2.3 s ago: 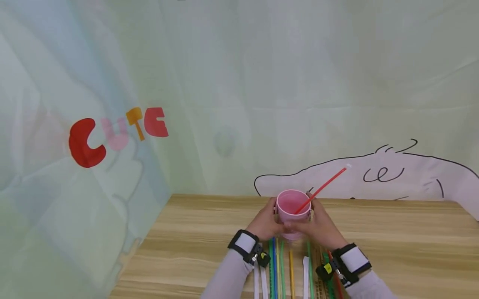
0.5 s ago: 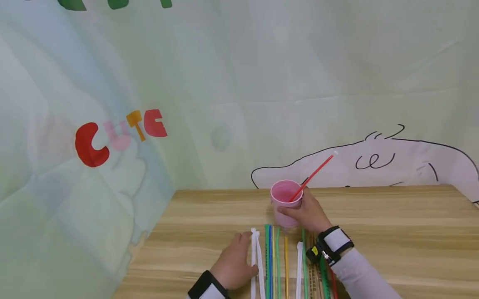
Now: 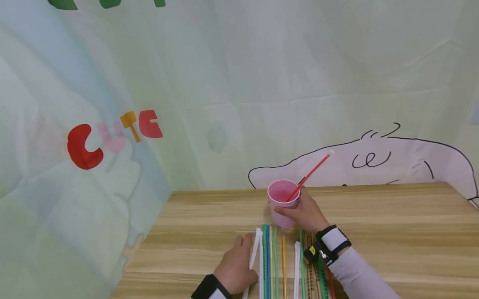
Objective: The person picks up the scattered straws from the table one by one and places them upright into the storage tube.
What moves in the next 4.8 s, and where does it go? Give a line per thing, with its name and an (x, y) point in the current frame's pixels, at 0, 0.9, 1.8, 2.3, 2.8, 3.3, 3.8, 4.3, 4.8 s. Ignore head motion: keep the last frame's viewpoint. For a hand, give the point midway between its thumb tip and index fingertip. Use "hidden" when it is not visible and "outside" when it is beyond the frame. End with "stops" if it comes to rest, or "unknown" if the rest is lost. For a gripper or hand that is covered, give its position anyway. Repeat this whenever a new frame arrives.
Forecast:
white paper-wrapped straw: (252, 263) (242, 243) (246, 190) (245, 169) (257, 174) (266, 185) stops
left hand: (245, 251) (236, 229) (239, 189) (243, 171) (252, 173) (259, 182) (268, 187) (278, 192) (277, 193)

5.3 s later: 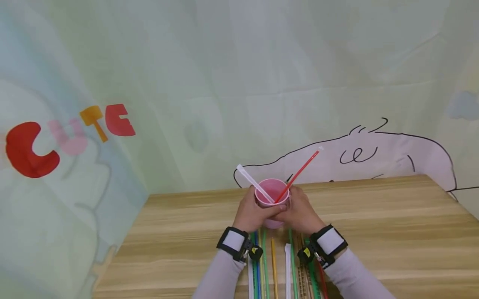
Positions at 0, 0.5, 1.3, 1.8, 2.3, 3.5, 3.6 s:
red wrapped straw: (323, 282) (323, 282) (323, 282) (320, 276) (321, 272) (334, 245) (334, 239)
right hand: (264, 200) (278, 198) (306, 242) (307, 267) (308, 262) (319, 222) (320, 214)

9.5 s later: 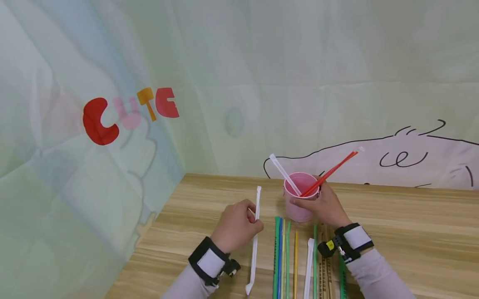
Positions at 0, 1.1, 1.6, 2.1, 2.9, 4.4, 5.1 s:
white paper-wrapped straw: (255, 240) (264, 159) (281, 172) (284, 177) stops
left hand: (249, 216) (253, 155) (269, 167) (274, 178) (294, 185) stops
right hand: (289, 187) (288, 187) (288, 187) (288, 188) (290, 189) (302, 194) (332, 239)

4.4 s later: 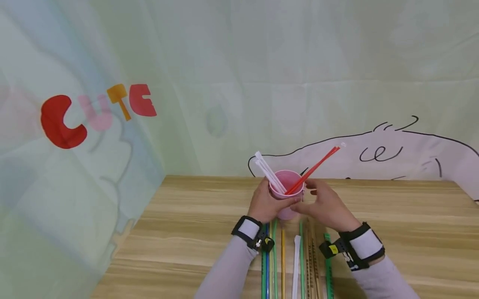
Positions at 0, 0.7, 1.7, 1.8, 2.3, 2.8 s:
green wrapped straw: (329, 272) (329, 272) (330, 268) (330, 268) (334, 261) (337, 216)
right hand: (287, 192) (318, 236) (312, 259) (312, 259) (319, 246) (331, 189)

